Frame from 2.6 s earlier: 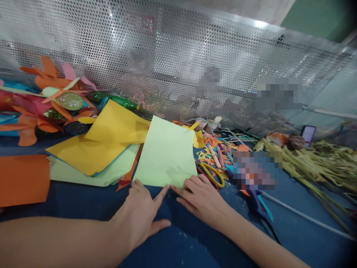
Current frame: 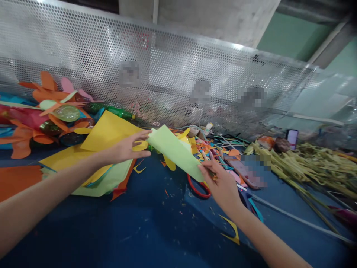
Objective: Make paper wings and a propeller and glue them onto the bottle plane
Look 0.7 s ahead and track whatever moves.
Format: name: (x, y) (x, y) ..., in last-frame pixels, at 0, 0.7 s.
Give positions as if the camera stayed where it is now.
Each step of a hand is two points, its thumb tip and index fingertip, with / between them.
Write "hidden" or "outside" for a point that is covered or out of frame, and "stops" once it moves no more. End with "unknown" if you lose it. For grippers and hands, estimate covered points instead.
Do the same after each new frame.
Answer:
light green paper sheet: (174, 151) (167, 164)
left hand: (148, 150)/(152, 133) (146, 142)/(150, 136)
right hand: (200, 168)/(199, 168) (199, 168)/(190, 168)

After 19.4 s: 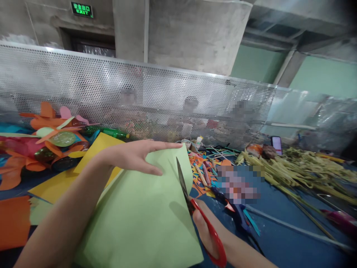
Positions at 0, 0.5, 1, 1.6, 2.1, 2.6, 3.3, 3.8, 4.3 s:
light green paper sheet: (145, 208) (144, 209) (144, 209) (143, 210) (145, 213) (147, 215) stops
left hand: (165, 175)/(184, 145) (165, 176)/(183, 145) (165, 177)/(184, 145) (165, 175)/(185, 142) (170, 171)/(187, 148) (172, 175)/(188, 154) (172, 176)/(188, 154) (173, 178)/(189, 155) (174, 179)/(190, 156)
right hand: (194, 210)/(171, 205) (194, 210)/(172, 205) (196, 212)/(181, 222) (194, 213)/(185, 223) (195, 216)/(179, 216) (196, 215)/(183, 220) (195, 210)/(185, 221) (194, 211)/(188, 222) (196, 215)/(190, 223)

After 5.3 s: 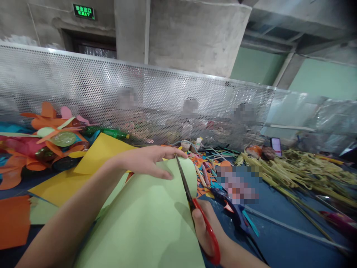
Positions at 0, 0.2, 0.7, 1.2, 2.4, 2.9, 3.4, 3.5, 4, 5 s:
light green paper sheet: (146, 216) (141, 217) (128, 209) (115, 215) hidden (95, 147) stops
light green paper strip: hidden hidden (168, 161) (161, 164) (175, 203) (179, 202) (181, 197) (182, 194) (193, 161) (181, 161)
red and yellow handled scissors: (194, 207) (192, 205) (194, 183) hidden (192, 188) stops
yellow paper-covered bottle plane: hidden hidden (169, 159) (169, 159) (169, 159) (162, 161) (152, 153) (151, 154) (161, 168) (166, 171)
left hand: (173, 179)/(189, 157) (172, 178)/(187, 156) (149, 158)/(161, 146) (144, 161)/(160, 149) unknown
right hand: (194, 208)/(186, 221) (192, 207)/(192, 223) (192, 185)/(195, 188) (181, 190)/(181, 175) (178, 196)/(173, 192) (180, 193)/(177, 191) (184, 189)/(177, 184) (186, 186)/(180, 182) (191, 148)/(188, 143) (177, 144)/(174, 142)

